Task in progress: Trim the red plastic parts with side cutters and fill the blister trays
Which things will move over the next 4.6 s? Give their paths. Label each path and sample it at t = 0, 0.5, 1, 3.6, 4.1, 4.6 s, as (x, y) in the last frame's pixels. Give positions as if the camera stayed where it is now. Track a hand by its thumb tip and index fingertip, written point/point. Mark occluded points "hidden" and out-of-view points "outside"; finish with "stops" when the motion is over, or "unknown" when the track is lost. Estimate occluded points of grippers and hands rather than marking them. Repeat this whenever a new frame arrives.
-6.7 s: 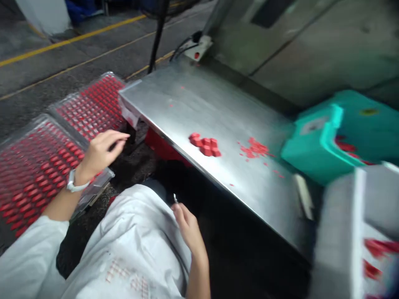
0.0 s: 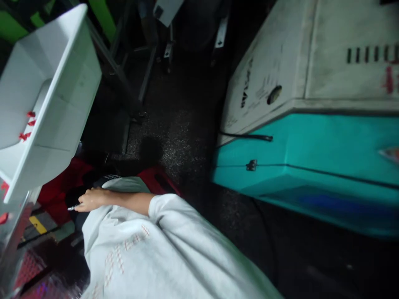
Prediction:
metal side cutters: (73, 208) (88, 210) (93, 215) hidden hidden (103, 204)
right hand: (75, 214)/(83, 206) (90, 213)/(97, 211) (93, 222)/(104, 210) unknown

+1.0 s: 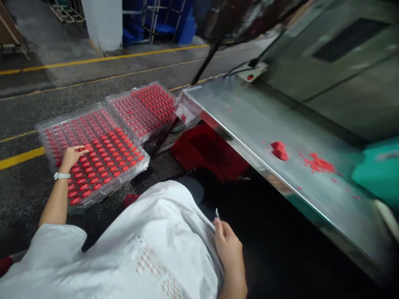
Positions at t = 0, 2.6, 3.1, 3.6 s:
metal side cutters: (217, 216) hidden hidden (208, 210)
left hand: (89, 149)/(86, 148) (60, 154)/(56, 153) (54, 159)/(55, 158) unknown

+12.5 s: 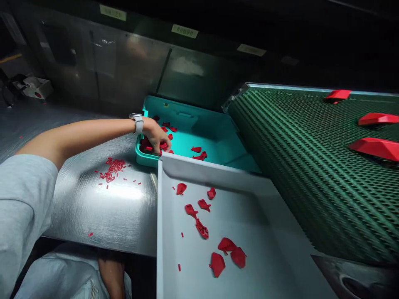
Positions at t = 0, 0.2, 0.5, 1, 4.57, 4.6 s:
metal side cutters: hidden hidden hidden (99, 247) (92, 248) (91, 247)
handful of red plastic parts: (163, 146) (166, 131) (156, 126) (55, 159) outside outside
left hand: (156, 158)/(165, 156) (167, 144)/(175, 143) (161, 138)/(170, 134) (68, 163)/(77, 159) (58, 154)/(61, 155) (58, 154)/(61, 155)

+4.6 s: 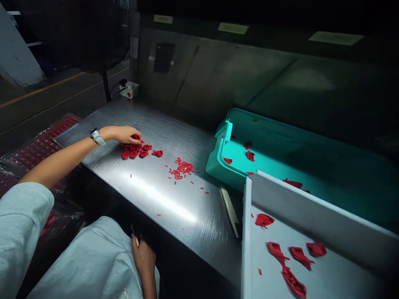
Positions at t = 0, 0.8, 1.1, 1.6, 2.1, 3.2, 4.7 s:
metal side cutters: (133, 232) (143, 229) (142, 218) (145, 220) (144, 219) (150, 230) (150, 221)
red plastic part: (136, 137) (126, 186) (129, 204) (132, 206) (135, 207) (139, 220) (139, 213)
left hand: (139, 143)/(137, 144) (130, 187)/(126, 182) (136, 204)/(128, 199) (138, 209)/(135, 202) (139, 209)/(133, 201) (140, 223)/(139, 216) (141, 213)/(137, 211)
right hand: (134, 235)/(134, 233) (139, 231)/(135, 221) (141, 224)/(140, 210) (144, 226)/(145, 212) (140, 224)/(148, 213) (148, 230)/(152, 219) (147, 221)/(146, 223)

